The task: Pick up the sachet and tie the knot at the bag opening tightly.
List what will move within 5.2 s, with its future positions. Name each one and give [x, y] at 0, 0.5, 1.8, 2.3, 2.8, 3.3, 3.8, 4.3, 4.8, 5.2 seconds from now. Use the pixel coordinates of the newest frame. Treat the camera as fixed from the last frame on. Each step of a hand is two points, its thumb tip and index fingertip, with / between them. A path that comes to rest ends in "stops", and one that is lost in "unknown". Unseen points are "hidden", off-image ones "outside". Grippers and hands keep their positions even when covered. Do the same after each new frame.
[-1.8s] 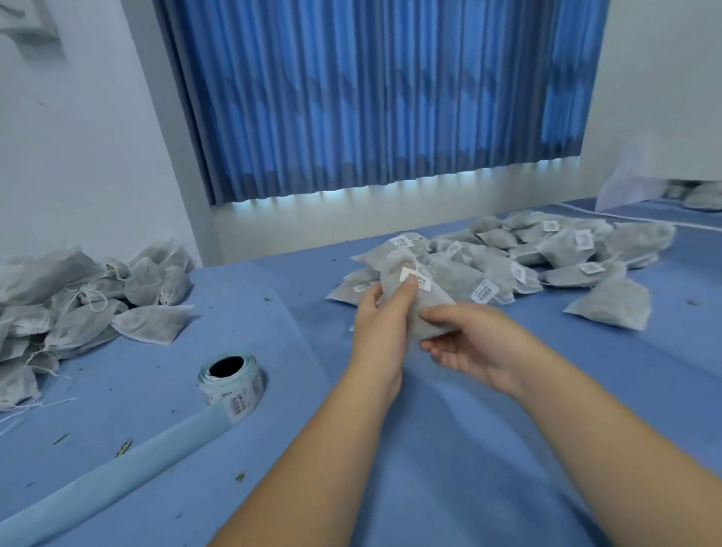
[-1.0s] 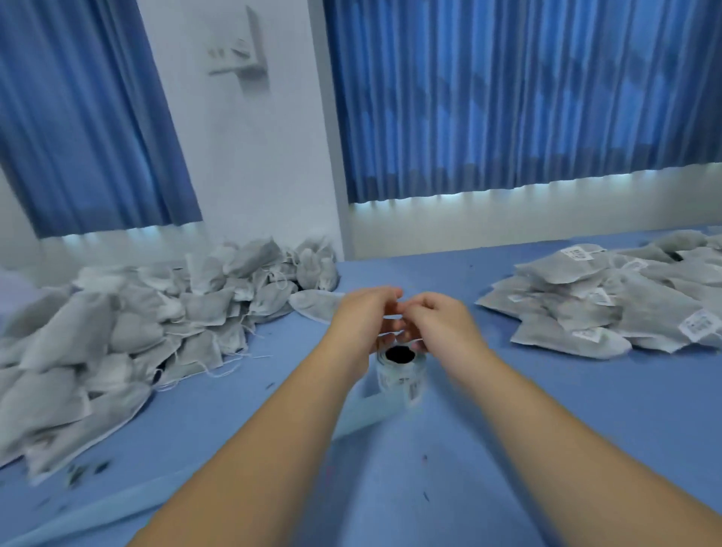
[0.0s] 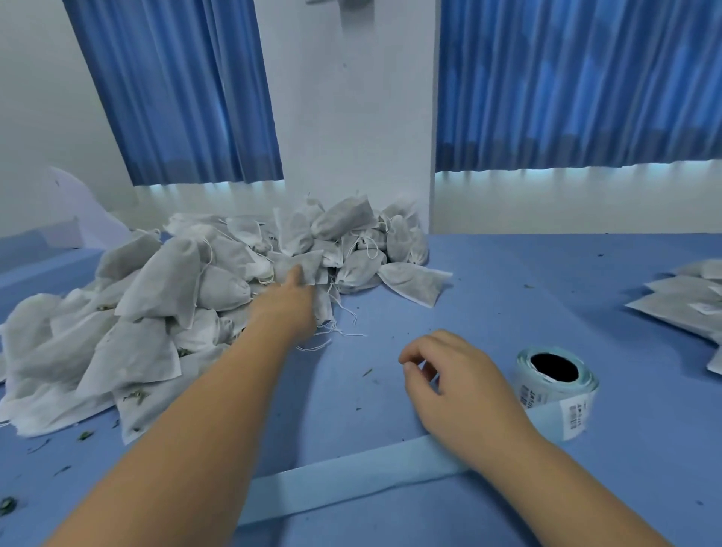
white drawstring sachet: [298, 266] [343, 259] [446, 345] [464, 413] [495, 462] [508, 475] [472, 486] [484, 494] [482, 496] [482, 501]
left hand: [300, 311]/[307, 289] [358, 315]/[360, 294] [451, 257]/[482, 274] [584, 334]/[591, 346] [610, 383]/[628, 414] [670, 370]/[709, 391] [657, 389]/[677, 437] [627, 367]/[652, 392] [667, 400]/[678, 436] [684, 410]/[697, 446]
right hand: [404, 364]/[398, 369] [424, 344]/[416, 339] [502, 270]/[507, 246] [575, 342]/[559, 380] [649, 391]/[660, 408] [649, 352]/[659, 365] [665, 371]/[665, 396] [645, 365]/[632, 365] [652, 394]/[666, 420] [690, 423]/[676, 442]

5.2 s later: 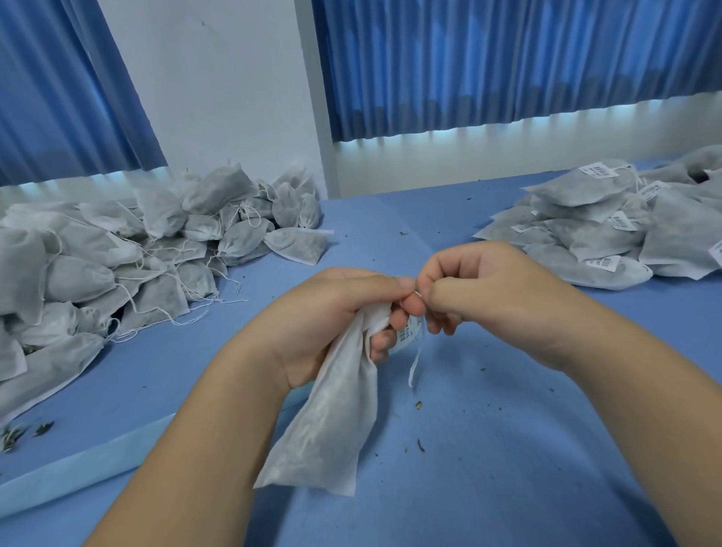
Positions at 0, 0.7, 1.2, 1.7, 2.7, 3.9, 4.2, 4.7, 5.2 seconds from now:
white drawstring sachet: [329, 412] [330, 399] [349, 385] [355, 402] [360, 397] [378, 402] [360, 392] [347, 388] [348, 388]
left hand: [419, 293]/[421, 316] [434, 287]/[415, 311] [409, 260]/[401, 285] [413, 264]/[402, 297] [412, 268]/[411, 298] [410, 259]/[411, 293] [407, 258]/[410, 292] [389, 260]/[390, 294] [393, 262]/[390, 293]
right hand: [423, 302]/[412, 317] [428, 306]/[422, 321] [403, 269]/[423, 273] [410, 285]/[403, 283] [401, 286]/[406, 307] [407, 279]/[409, 298] [440, 259]/[449, 272] [444, 265]/[450, 274] [453, 245]/[475, 256]

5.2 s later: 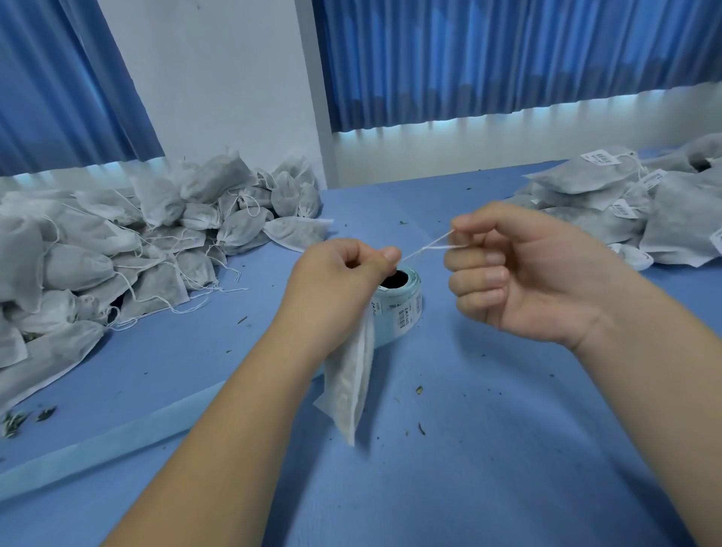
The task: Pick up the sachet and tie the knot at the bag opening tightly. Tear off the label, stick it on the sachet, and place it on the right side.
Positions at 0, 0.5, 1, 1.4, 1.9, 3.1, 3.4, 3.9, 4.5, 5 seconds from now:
white drawstring sachet: [350, 372] [436, 380] [398, 312] [391, 306] [340, 315] [345, 376] [346, 379] stops
left hand: [394, 247]/[391, 279] [457, 340]/[436, 356] [394, 262]/[391, 289] [399, 263]/[416, 278] [350, 283]/[338, 293] [342, 330]/[331, 351] [342, 331]/[328, 355] [341, 334]/[326, 355] [347, 334]/[329, 356] [347, 335]/[328, 358]
right hand: [455, 228]/[477, 240] [498, 197]/[528, 210] [403, 281]/[399, 285] [411, 281]/[382, 275] [442, 271]/[427, 254] [394, 320]/[389, 313] [391, 321]/[395, 324] [397, 325]/[391, 327] [394, 331]/[391, 337] [402, 330]/[380, 330]

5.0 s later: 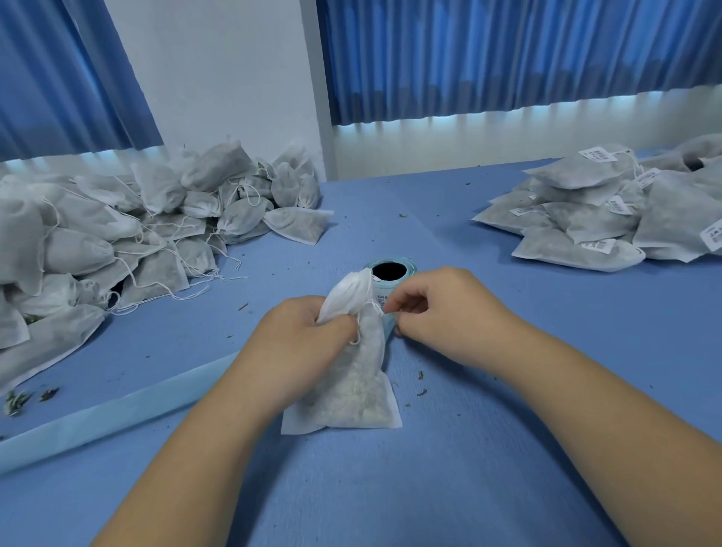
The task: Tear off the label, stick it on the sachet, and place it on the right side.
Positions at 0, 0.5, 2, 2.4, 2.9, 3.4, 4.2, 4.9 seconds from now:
white drawstring sachet: [350, 364] [349, 365] [342, 365] [337, 366] [334, 343] [413, 327] [406, 346] [383, 331]
white barcode label: hidden hidden [419, 325] [424, 323] [426, 297] [436, 207] [404, 255] [397, 280]
left hand: [348, 320]/[329, 342] [347, 320]/[337, 342] [347, 331]/[332, 339] [341, 330]/[326, 336] [337, 308]/[323, 325] [440, 276]/[444, 286] [411, 309]/[444, 298] [393, 286]/[417, 295]
right hand: [401, 318]/[380, 316] [399, 318]/[385, 313] [430, 320]/[402, 309] [441, 322]/[404, 311] [442, 299]/[409, 289] [455, 230]/[419, 216] [424, 257]/[407, 256] [420, 286]/[390, 284]

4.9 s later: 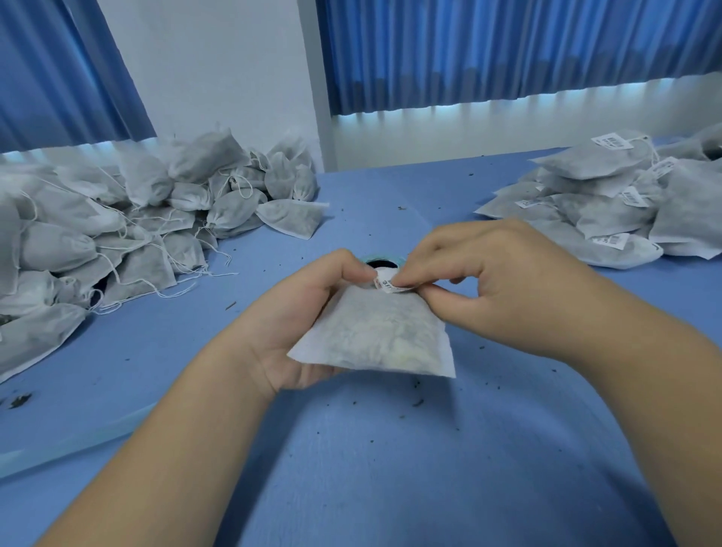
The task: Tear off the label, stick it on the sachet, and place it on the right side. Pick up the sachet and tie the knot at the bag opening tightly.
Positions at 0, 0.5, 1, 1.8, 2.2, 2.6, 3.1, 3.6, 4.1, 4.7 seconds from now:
white drawstring sachet: [380, 329] [377, 309] [392, 320] [399, 263] [508, 194] [713, 161] stops
white drawstring sachet: [292, 217] [292, 217] [292, 217] [292, 217] [292, 217] [292, 217] [292, 217] [292, 217] [306, 215] [367, 161]
white barcode label: [390, 280] [374, 264] [386, 286] [391, 227] [506, 166] outside stops
left hand: [385, 288]/[412, 297] [379, 257]/[400, 266] [389, 248]/[408, 278] [370, 204]/[395, 222] [523, 208]/[537, 215] [568, 190]/[575, 197] [377, 199]/[383, 201] [288, 228]/[290, 228] [319, 228]/[298, 202] [349, 190]/[361, 170]
right hand: [416, 287]/[383, 284] [415, 266]/[393, 270] [390, 286]/[391, 292] [415, 274]/[400, 273] [555, 182]/[551, 183] [608, 182]/[596, 176] [462, 223]/[445, 215] [408, 245]/[398, 244] [407, 247]/[398, 253] [414, 213]/[407, 228]

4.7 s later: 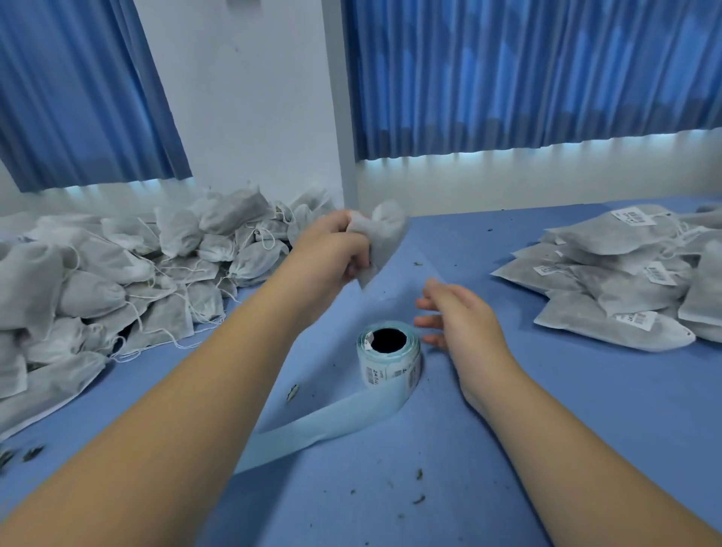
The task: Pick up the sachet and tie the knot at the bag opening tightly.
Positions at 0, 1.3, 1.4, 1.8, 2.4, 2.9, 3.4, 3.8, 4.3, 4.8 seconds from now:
white drawstring sachet: [379, 237] [387, 412] [385, 419] [384, 435] [361, 447] [352, 451] [368, 421] [349, 455] [382, 455] [386, 451]
left hand: [360, 266]/[373, 245] [431, 300]/[446, 327] [451, 348]/[445, 349] [431, 393]/[433, 364] [423, 339]/[425, 359] [417, 346]/[423, 368] [409, 317]/[424, 325] [436, 358]/[441, 376] [418, 347]/[415, 359] [422, 343]/[415, 362]
right hand: [426, 283]/[418, 297] [438, 264]/[427, 274] [440, 284]/[430, 295] [440, 301]/[433, 313] [455, 299]/[474, 332] [427, 344]/[425, 364] [414, 349]/[415, 372] [441, 333]/[439, 348] [446, 310]/[445, 313] [430, 342]/[430, 355]

